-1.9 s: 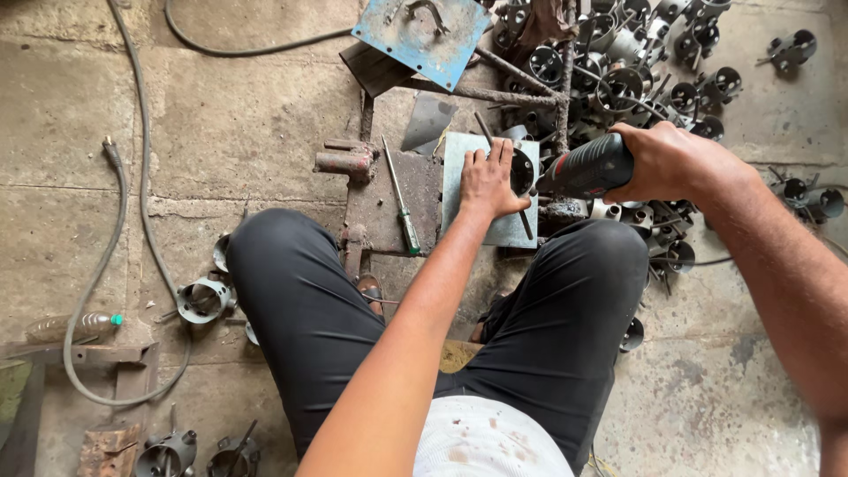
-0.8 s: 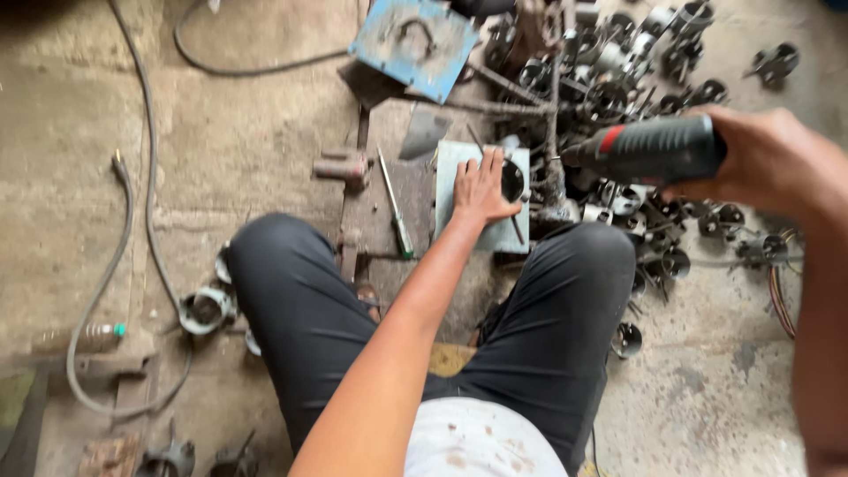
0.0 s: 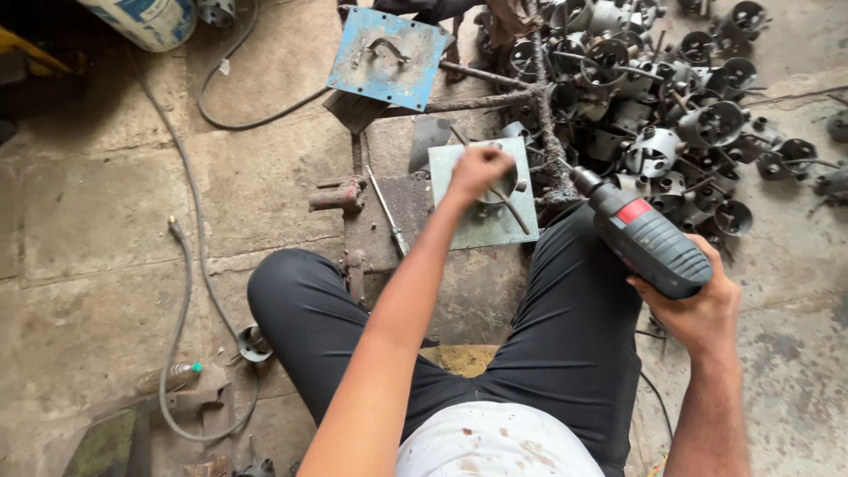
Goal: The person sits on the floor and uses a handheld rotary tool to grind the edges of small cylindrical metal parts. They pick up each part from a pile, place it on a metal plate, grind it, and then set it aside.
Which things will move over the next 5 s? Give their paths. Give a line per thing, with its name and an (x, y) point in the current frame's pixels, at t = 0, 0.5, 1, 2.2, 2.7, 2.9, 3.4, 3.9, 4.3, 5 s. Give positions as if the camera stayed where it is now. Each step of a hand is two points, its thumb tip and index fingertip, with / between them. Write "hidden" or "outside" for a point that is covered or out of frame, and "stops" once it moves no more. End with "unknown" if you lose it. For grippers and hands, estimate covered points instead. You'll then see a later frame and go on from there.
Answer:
gray and red electric drill: (648, 240) (636, 236) (644, 245) hidden hidden hidden (707, 274) (682, 249) (664, 248) (642, 227)
cylindrical metal part with rod: (281, 359) (281, 359) (281, 359) (281, 359) (281, 359) (270, 345) (258, 347) (333, 145) (510, 172) (507, 161)
left hand: (504, 166)/(501, 168) (461, 175)/(444, 149) (475, 159)/(458, 151) (292, 338)/(273, 335) (334, 369)/(328, 360) (326, 350)/(316, 346) (272, 334)/(236, 351) (279, 161)/(271, 152) (469, 160)/(467, 164) (533, 188)/(501, 133)
right hand: (633, 281)/(684, 238) (619, 273)/(679, 243) (627, 275)/(691, 256) unknown

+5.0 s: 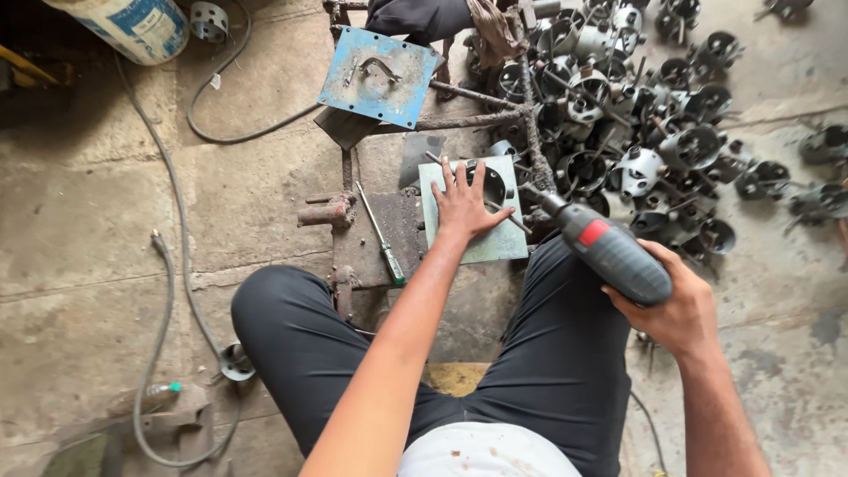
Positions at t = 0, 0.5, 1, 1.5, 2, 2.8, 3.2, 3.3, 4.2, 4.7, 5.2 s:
gray and red electric drill: (611, 250) (581, 237) (573, 232) (552, 171) (549, 172) (554, 169) (553, 170) (550, 172) (544, 169) stops
cylindrical metal part with rod: (480, 189) (465, 201) (462, 200) (471, 194) (476, 193) (486, 188) (491, 188) (492, 187) (485, 186) (482, 188) (472, 197)
right hand: (608, 289)/(642, 239) (588, 273)/(604, 218) (582, 266)/(596, 215) (579, 207)/(579, 156) (580, 201)/(574, 154) (583, 196)/(572, 146) (589, 193)/(567, 147) (589, 193)/(563, 152) (584, 191)/(557, 150) (581, 191)/(561, 149) (569, 200)/(559, 141)

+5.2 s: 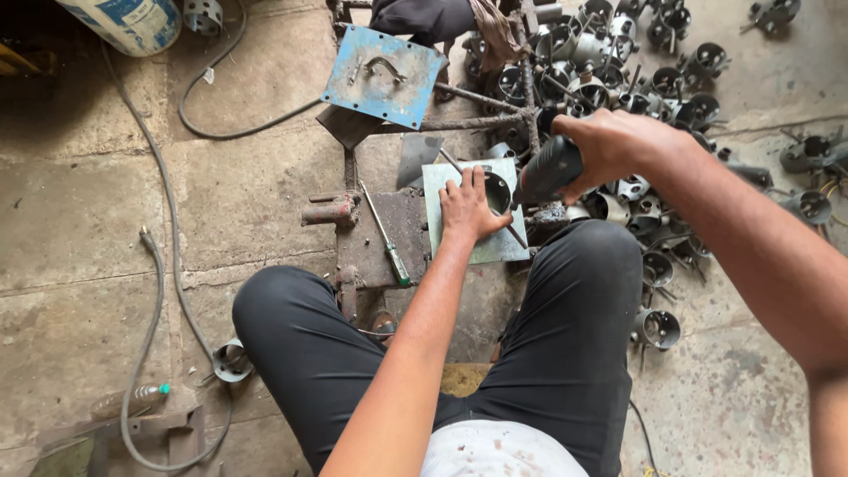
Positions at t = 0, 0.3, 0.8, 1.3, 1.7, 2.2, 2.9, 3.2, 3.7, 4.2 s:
gray and red electric drill: (549, 170) (555, 169) (555, 171) (552, 171) (551, 172) (558, 167) (593, 217) (594, 222) (594, 226) (587, 200)
left hand: (510, 218)/(473, 165) (510, 216)/(474, 165) (515, 218)/(478, 164) (515, 217)/(478, 162) (512, 218)/(478, 162) (512, 217)/(479, 162) (504, 230)/(495, 165) stops
right hand: (574, 201)/(564, 143) (590, 204)/(563, 123) (585, 204)/(576, 150) (578, 201)/(575, 147) (578, 200)/(575, 150) (585, 195)/(583, 150) (617, 255)/(620, 199) (609, 259)/(624, 203) (609, 266)/(622, 209) (599, 230)/(613, 182)

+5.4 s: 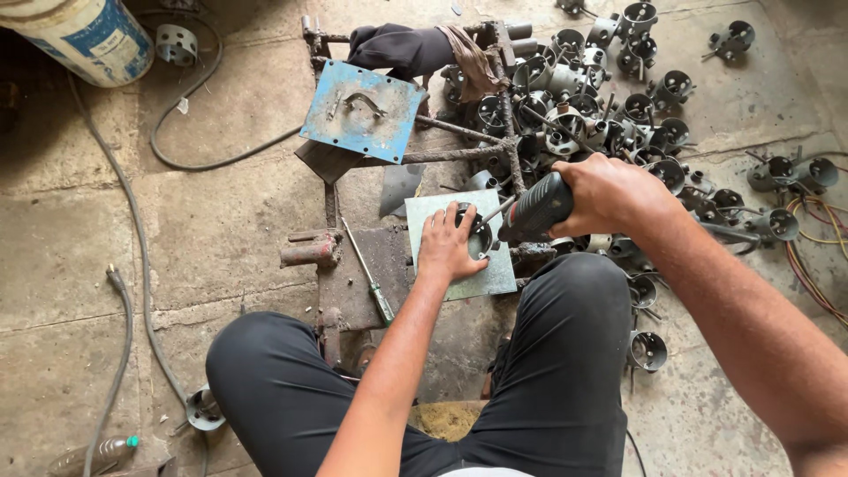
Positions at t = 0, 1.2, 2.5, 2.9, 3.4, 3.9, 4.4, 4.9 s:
gray and red electric drill: (538, 208) (536, 211) (529, 213) (528, 214) (524, 211) (541, 218) (527, 216) (520, 218)
right hand: (557, 236)/(564, 196) (560, 237)/(556, 198) (560, 236)/(552, 199) (554, 237)/(553, 200) (549, 234)/(550, 198) (570, 250)/(548, 184) (571, 241)/(545, 188) (551, 248)/(543, 205)

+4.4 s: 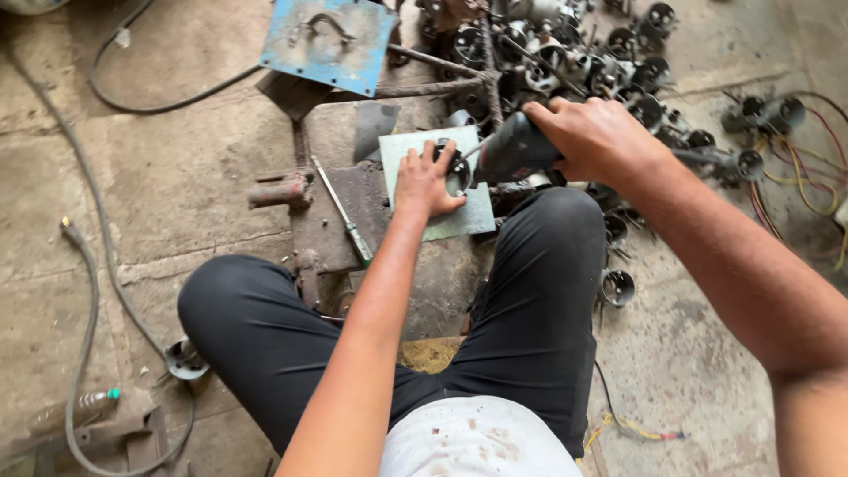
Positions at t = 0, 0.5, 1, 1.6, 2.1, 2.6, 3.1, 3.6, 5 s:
gray and red electric drill: (514, 148) (506, 151) (507, 152) (560, 148) (610, 224) (520, 267) (530, 294) (551, 283) (612, 258)
cylindrical metal part with rod: (448, 172) (453, 169) (451, 169) (460, 170) (444, 197) (456, 169) stops
drill power cord: (604, 388) (604, 388) (604, 388) (604, 388) (604, 388) (604, 388) (643, 321) (686, 374) (735, 298)
left hand: (461, 203)/(451, 141) (462, 205)/(455, 142) (463, 204)/(454, 143) (470, 204)/(464, 141) (505, 221)/(497, 206) (508, 291)/(537, 252) (533, 331)/(551, 271) (566, 326)/(575, 273) (641, 324)/(617, 216)
right hand: (559, 172)/(532, 116) (539, 180)/(531, 135) (538, 182)/(532, 139) (591, 184)/(581, 125) (605, 266)/(644, 216) (689, 243)/(685, 245) (699, 267)/(699, 260) (756, 362)/(779, 347) (589, 302)/(620, 264)

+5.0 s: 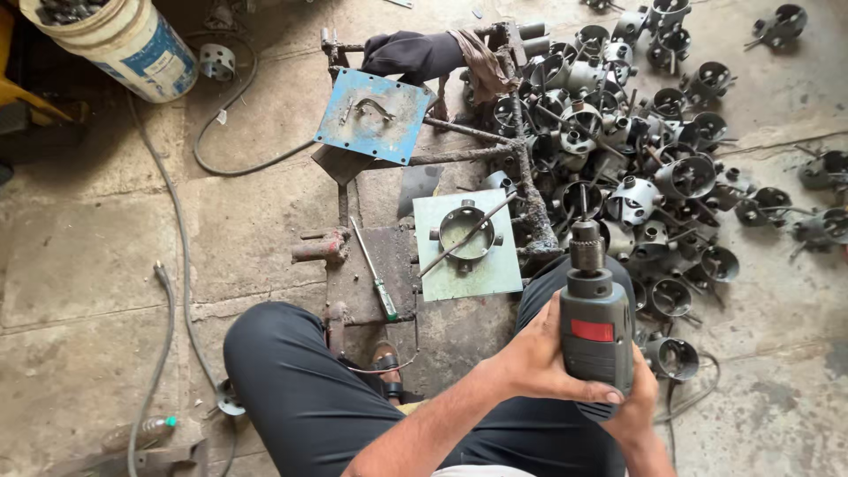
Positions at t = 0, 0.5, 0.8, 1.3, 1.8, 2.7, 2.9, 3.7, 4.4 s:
gray and red electric drill: (595, 331) (596, 330) (608, 336) (574, 337) (547, 304) (536, 287) (538, 297) (531, 205) (531, 203)
cylindrical metal part with rod: (466, 233) (466, 233) (466, 233) (470, 252) (473, 240) (474, 231) (478, 238) stops
left hand: (609, 406)/(590, 292) (615, 401)/(596, 295) (578, 334)/(585, 274) (487, 276)/(481, 228) (499, 260)/(482, 210) (503, 260)/(488, 210) (503, 261)/(485, 212) stops
right hand: (581, 375)/(613, 336) (576, 382)/(635, 326) (575, 374)/(648, 334) (576, 390)/(610, 323) (576, 359)/(562, 278) (568, 344)/(560, 271) (567, 349)/(555, 273) (542, 208)/(555, 186) (559, 225)/(540, 181)

